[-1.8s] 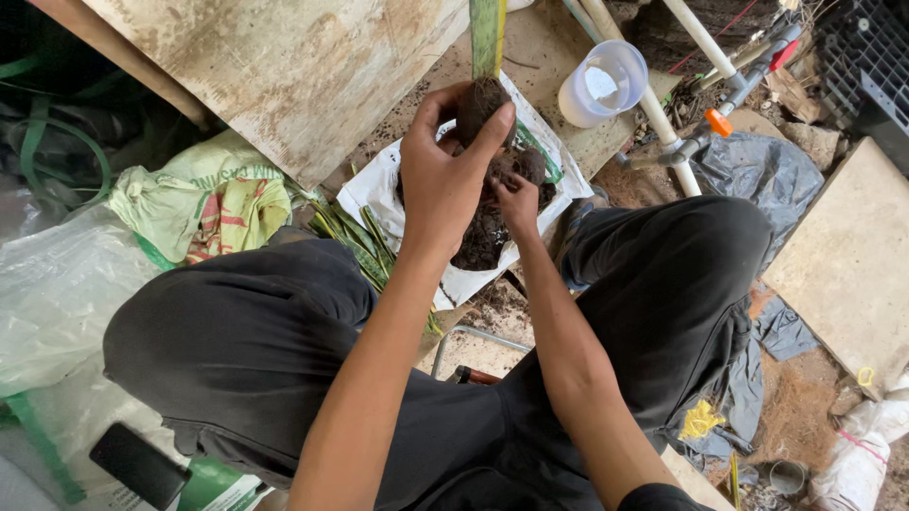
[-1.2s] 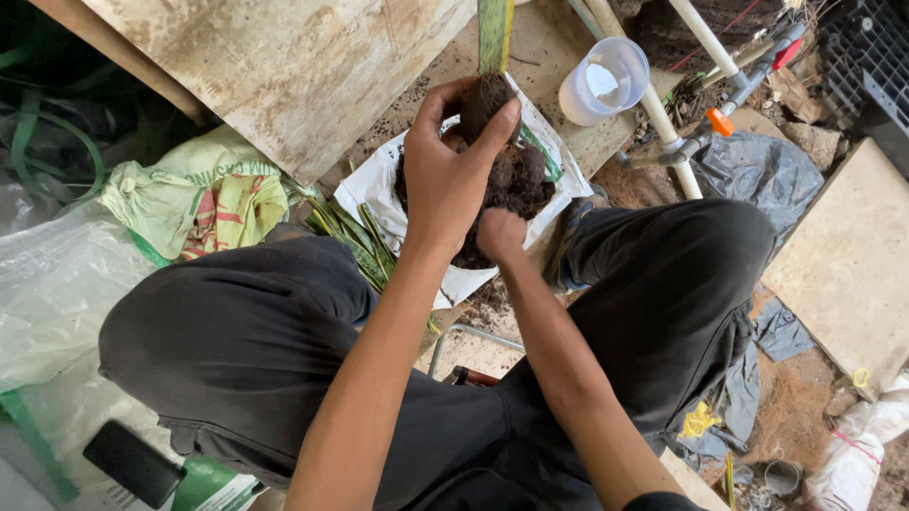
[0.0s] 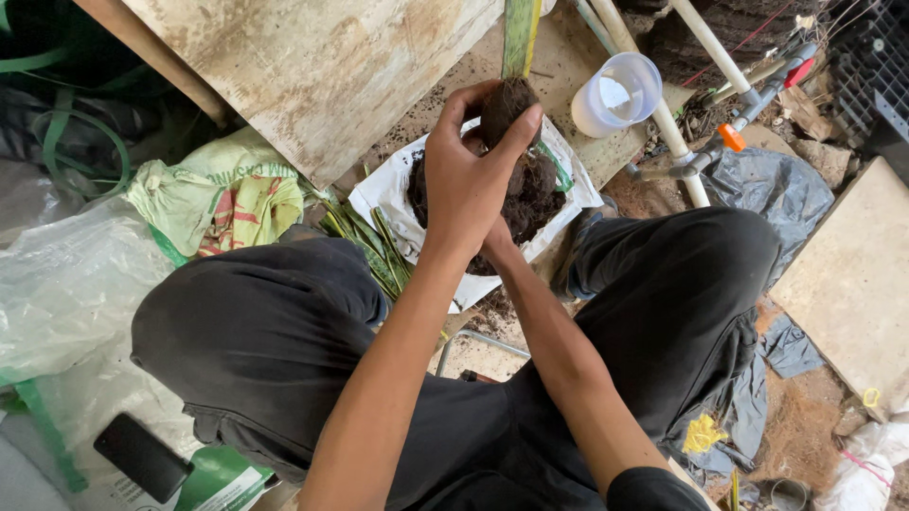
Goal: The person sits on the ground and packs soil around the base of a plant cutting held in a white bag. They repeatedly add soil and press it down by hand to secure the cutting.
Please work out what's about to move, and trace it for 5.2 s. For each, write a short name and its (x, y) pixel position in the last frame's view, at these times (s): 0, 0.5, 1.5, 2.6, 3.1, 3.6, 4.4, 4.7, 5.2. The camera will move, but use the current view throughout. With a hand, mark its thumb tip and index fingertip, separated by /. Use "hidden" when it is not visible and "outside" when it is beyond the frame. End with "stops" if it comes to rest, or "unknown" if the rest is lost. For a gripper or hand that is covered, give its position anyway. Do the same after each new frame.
snake plant cutting with soil ball: (514, 85) (512, 83) (517, 89) (519, 88) (520, 87) (520, 88) (429, 70) (434, 65) (452, 70)
left hand: (537, 111)/(504, 85) (535, 112)/(506, 85) (539, 118)/(509, 94) (544, 118)/(511, 91) (544, 116)/(514, 90) (543, 118)/(514, 92) (452, 91)/(426, 72) (459, 93)/(430, 69) (473, 97)/(447, 74)
right hand: (447, 203)/(450, 175) (484, 174)/(483, 168) (486, 185)/(484, 187) (475, 185)/(484, 161) (493, 182)/(491, 178) (486, 192)/(486, 195) (469, 201)/(497, 162) (445, 219)/(470, 187) (478, 185)/(489, 184)

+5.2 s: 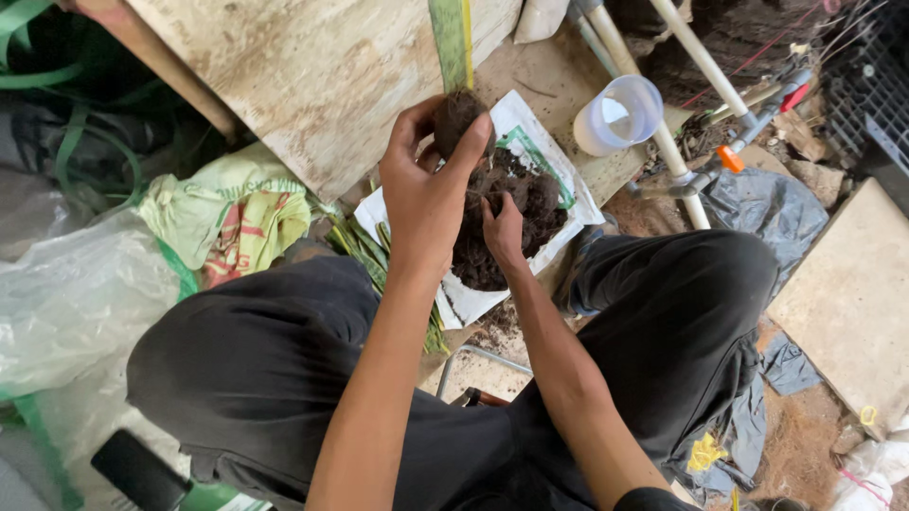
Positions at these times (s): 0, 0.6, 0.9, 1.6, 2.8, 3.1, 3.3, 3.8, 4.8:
snake plant cutting with soil ball: (460, 97) (463, 91) (478, 88) (518, 157) (470, 227) (467, 227) (468, 223) (470, 228) (545, 169)
left hand: (481, 123)/(455, 100) (484, 129)/(459, 110) (501, 131)/(476, 115) (521, 210)/(505, 188) (484, 263)/(465, 248) (485, 261)/(467, 247) (486, 259)/(465, 245) (489, 261)/(470, 245) (545, 212)/(523, 186)
right hand: (480, 201)/(490, 200) (518, 217)/(534, 207) (503, 228)/(527, 213) (500, 213)/(503, 209) (479, 242)/(484, 236) (477, 235)/(484, 227) (476, 226)/(486, 224) (492, 210)/(486, 195) (580, 200)/(567, 177)

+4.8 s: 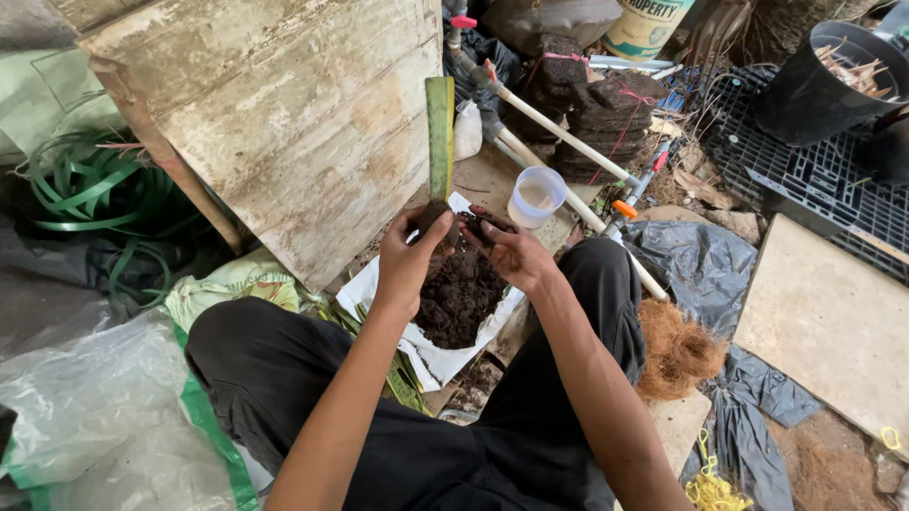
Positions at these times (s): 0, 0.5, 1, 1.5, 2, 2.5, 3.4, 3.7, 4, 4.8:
snake plant cutting with soil ball: (440, 194) (411, 209) (407, 210) (395, 221) (417, 233) (428, 238) (412, 230) (407, 216) (420, 210) (472, 217)
clump of dark soil: (487, 226) (474, 223) (466, 228) (469, 256) hidden hidden (471, 278) (461, 247) (470, 229) hidden
left hand: (441, 218)/(435, 212) (421, 224)/(416, 228) (418, 226)/(412, 229) (406, 233)/(401, 235) (425, 246)/(420, 248) (437, 250)/(427, 257) (423, 242)/(413, 247) (417, 229)/(409, 231) (433, 231)/(421, 226) (481, 256)/(456, 224)
right hand: (488, 224)/(478, 212) (471, 219)/(464, 212) (473, 219)/(463, 209) (468, 241)/(462, 247) (458, 260)/(470, 261) (455, 273)/(473, 273) (464, 250)/(456, 261) (470, 229)/(454, 230) (477, 211)/(458, 213) (473, 212)/(459, 218)

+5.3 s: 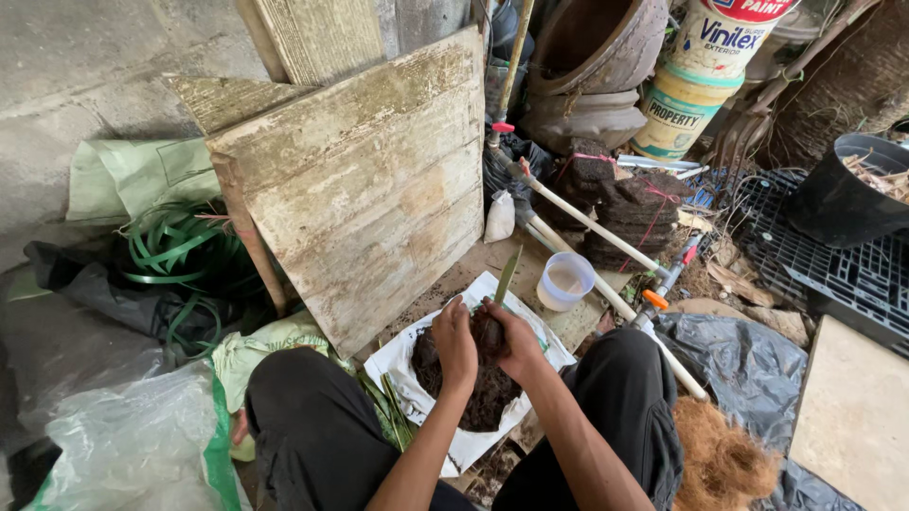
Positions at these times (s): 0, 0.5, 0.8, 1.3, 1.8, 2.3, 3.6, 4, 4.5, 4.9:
left hand: (461, 306)/(461, 298) (451, 301)/(475, 309) (442, 298)/(472, 305) (429, 319)/(457, 320) (417, 319)/(459, 311) (429, 321)/(466, 313) (444, 313)/(470, 318) (448, 308)/(467, 320) (448, 304)/(472, 311) (448, 308)/(471, 310)
right hand: (491, 301)/(483, 307) (474, 307)/(467, 309) (473, 305)/(464, 307) (460, 321)/(457, 322) (472, 323)/(462, 320) (476, 319)/(474, 323) (474, 310)/(473, 322) (489, 308)/(468, 305) (486, 308)/(482, 315) (485, 307)/(483, 317)

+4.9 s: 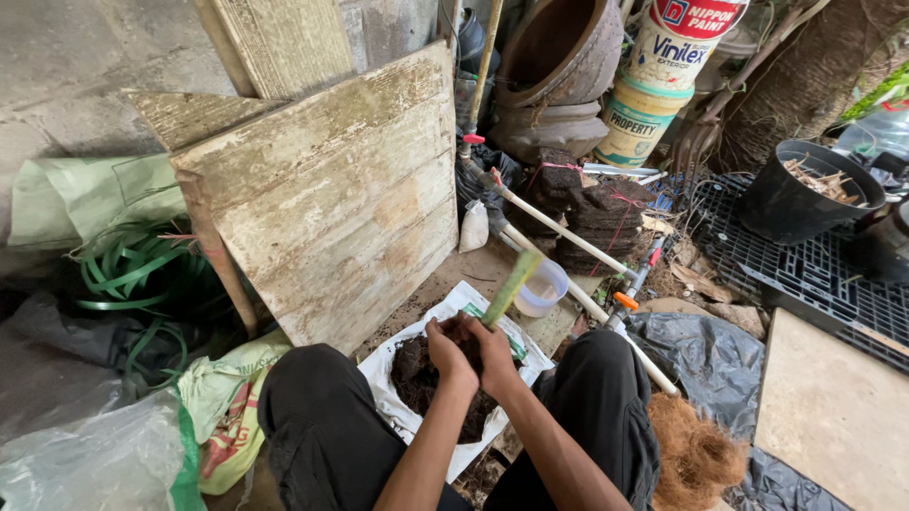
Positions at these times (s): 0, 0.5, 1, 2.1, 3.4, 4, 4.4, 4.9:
snake plant cutting with soil ball: (489, 321) (482, 320) (476, 317) (473, 313) (490, 306) (501, 307) (497, 311) (493, 320)
left hand: (431, 320)/(454, 321) (427, 317)/(457, 315) (428, 322)/(449, 320) (420, 319)/(447, 318) (477, 322)/(477, 318) (481, 322)/(482, 314) (469, 323)/(462, 306) (458, 311)/(465, 306)
right hand: (468, 317)/(466, 327) (455, 319)/(457, 321) (461, 323)/(452, 322) (452, 323)/(448, 317) (482, 310)/(473, 313) (489, 304)/(480, 310) (486, 310)/(480, 311) (475, 313)/(472, 325)

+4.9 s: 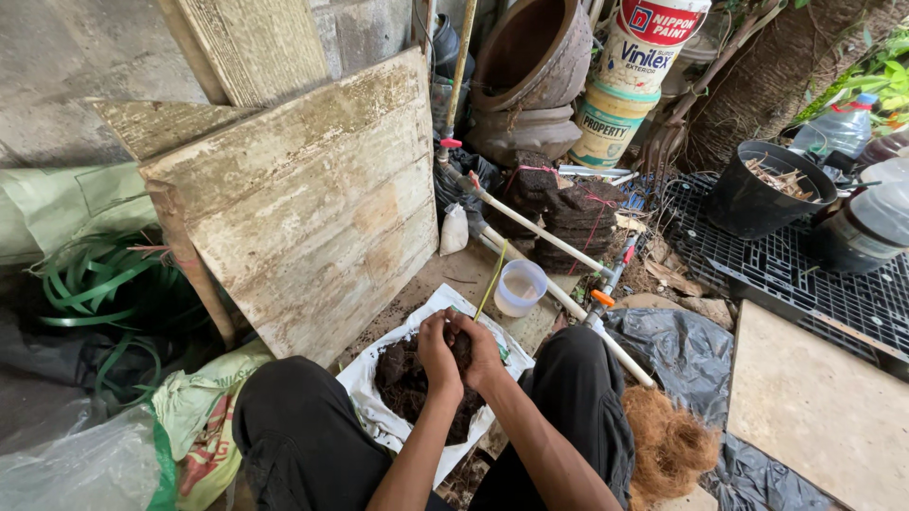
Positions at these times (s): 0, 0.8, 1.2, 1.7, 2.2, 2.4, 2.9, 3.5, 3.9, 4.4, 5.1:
snake plant cutting with soil ball: (473, 321) (475, 325) (469, 321) (467, 322) (458, 328) (460, 332) (459, 331) (462, 328) (448, 324) (452, 331) (436, 335)
left hand: (438, 314)/(446, 308) (427, 310)/(443, 308) (414, 314)/(424, 311) (418, 318)/(435, 316) (401, 322)/(420, 321) (407, 321)/(429, 322) (409, 324)/(428, 325) (404, 322)/(425, 327) (392, 320)/(415, 320) (398, 325)/(424, 326) (450, 342)/(435, 339)
right hand: (455, 315)/(453, 327) (457, 320)/(456, 326) (443, 319)/(442, 315) (439, 319)/(437, 326) (428, 337)/(430, 332) (434, 328)/(432, 333) (439, 327)/(428, 320) (436, 321)/(436, 334) (436, 338)/(430, 325) (436, 335)/(433, 333) (455, 314)/(443, 333)

